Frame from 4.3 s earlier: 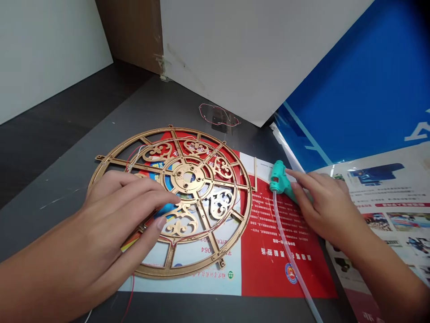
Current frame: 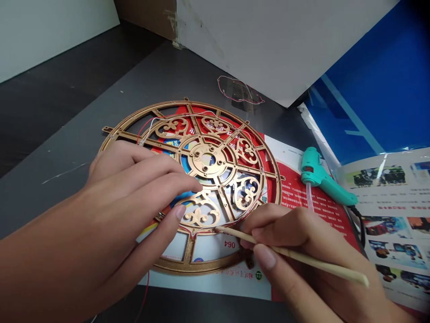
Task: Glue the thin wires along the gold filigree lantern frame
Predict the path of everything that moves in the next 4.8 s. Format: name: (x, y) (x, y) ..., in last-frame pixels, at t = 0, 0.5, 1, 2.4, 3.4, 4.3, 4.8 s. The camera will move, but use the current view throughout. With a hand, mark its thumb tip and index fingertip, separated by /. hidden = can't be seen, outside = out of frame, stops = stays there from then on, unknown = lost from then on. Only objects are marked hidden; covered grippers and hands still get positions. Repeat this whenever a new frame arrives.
thin wooden stick: (289, 253) (292, 254) (287, 261) (281, 255) (290, 252) (316, 272) (310, 270)
right hand: (239, 246)/(246, 264) (252, 239)/(261, 277) (242, 254)/(244, 273) (238, 245)/(238, 265) (243, 238)/(236, 249) (247, 250)/(252, 272) (254, 254)/(256, 278)

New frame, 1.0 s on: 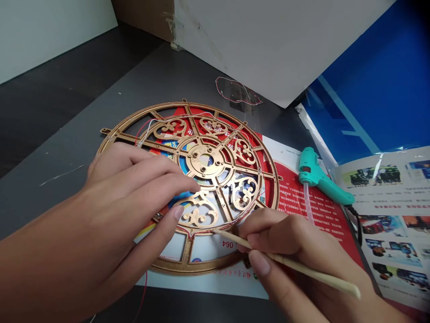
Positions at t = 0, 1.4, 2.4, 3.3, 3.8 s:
thin wooden stick: (284, 260) (278, 255) (286, 251) (311, 271) (305, 269)
right hand: (240, 254)/(242, 273) (236, 245)/(235, 265) (240, 238)/(233, 249) (244, 250)/(249, 271) (251, 253)/(253, 278)

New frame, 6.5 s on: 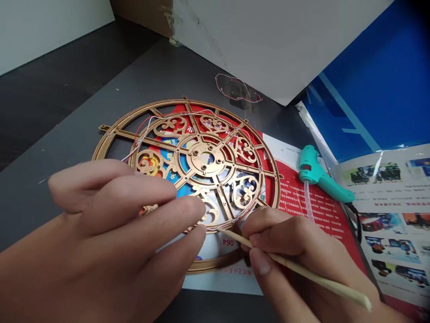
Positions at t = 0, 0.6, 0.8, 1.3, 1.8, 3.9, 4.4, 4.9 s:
thin wooden stick: (290, 264) (295, 266) (287, 267) (284, 269) (279, 273) (277, 258) (278, 263) (287, 257)
right hand: (238, 244)/(250, 270) (176, 261)/(210, 244) (224, 258)/(237, 268) (234, 250)/(240, 276) (226, 254)/(233, 281) (195, 255)/(208, 251) (154, 264)/(192, 221) (208, 248)/(216, 237)

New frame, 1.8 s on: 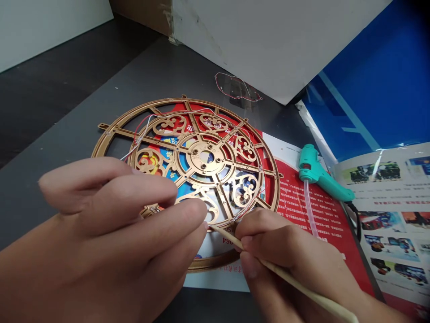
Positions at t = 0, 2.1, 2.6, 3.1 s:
thin wooden stick: (279, 271) (277, 256) (279, 261) (288, 255)
right hand: (226, 252)/(234, 279) (195, 253)/(209, 249) (154, 263)/(192, 219) (208, 246)/(216, 235)

